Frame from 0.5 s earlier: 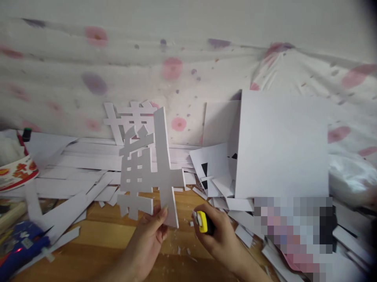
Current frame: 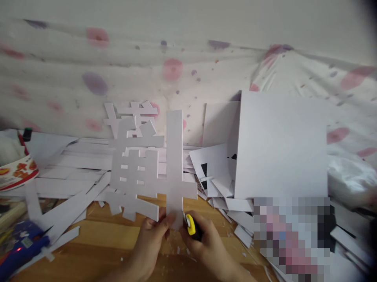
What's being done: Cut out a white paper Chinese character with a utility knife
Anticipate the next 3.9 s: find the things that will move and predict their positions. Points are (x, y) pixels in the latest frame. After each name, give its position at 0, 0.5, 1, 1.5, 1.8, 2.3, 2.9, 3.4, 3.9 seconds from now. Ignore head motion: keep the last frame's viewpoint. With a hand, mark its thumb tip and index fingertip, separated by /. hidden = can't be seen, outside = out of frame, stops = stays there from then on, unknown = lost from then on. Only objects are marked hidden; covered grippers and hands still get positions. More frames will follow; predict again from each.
white Chinese character cutout: (148, 168) (152, 163) (179, 165) (192, 158) (187, 168) (191, 164) (194, 164) (177, 158) (178, 161)
yellow and black utility knife: (191, 226) (211, 207) (210, 206) (223, 211) (213, 218) (186, 234) (186, 239) (244, 230) (265, 254)
left hand: (175, 214)/(173, 221) (174, 208)/(172, 213) (165, 211)/(165, 212) (164, 196)/(164, 199) (171, 204)/(175, 198) (167, 204)/(171, 204) (169, 209)/(176, 212) (158, 198)/(160, 193) (159, 201)/(160, 197)
right hand: (183, 232)/(178, 229) (201, 206)/(201, 197) (196, 206)/(201, 203) (215, 196)/(216, 198) (204, 204)/(207, 210) (196, 246)/(182, 232) (189, 243)/(188, 243) (246, 237)/(240, 225) (272, 259)/(257, 227)

